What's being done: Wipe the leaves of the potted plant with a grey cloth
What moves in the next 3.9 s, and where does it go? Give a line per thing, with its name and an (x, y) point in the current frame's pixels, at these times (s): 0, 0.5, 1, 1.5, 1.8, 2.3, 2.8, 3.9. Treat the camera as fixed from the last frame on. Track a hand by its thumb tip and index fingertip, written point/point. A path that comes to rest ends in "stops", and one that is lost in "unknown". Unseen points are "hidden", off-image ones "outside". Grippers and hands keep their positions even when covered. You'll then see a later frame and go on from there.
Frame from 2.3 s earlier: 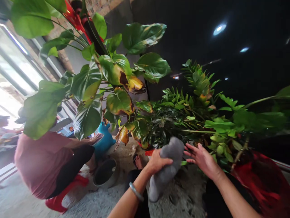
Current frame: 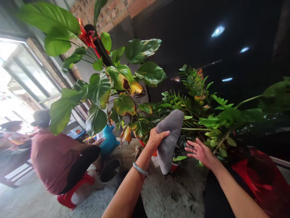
grey cloth: (169, 138) (166, 142) (165, 141) (160, 139) (159, 161) (153, 172) (153, 176) (156, 161)
left hand: (170, 133)/(168, 129) (167, 140)/(166, 137) (165, 140)/(166, 137) (162, 140)/(162, 138) (158, 157)/(158, 153) (151, 155)/(151, 154) (153, 158)/(153, 157) (157, 151)/(156, 150)
right hand: (194, 140)/(186, 140) (192, 140)/(185, 143) (193, 140)/(186, 143) (191, 142)/(186, 144) (192, 143)/(186, 145) (189, 143)/(185, 145) (187, 143)/(183, 144) (187, 144)/(184, 143)

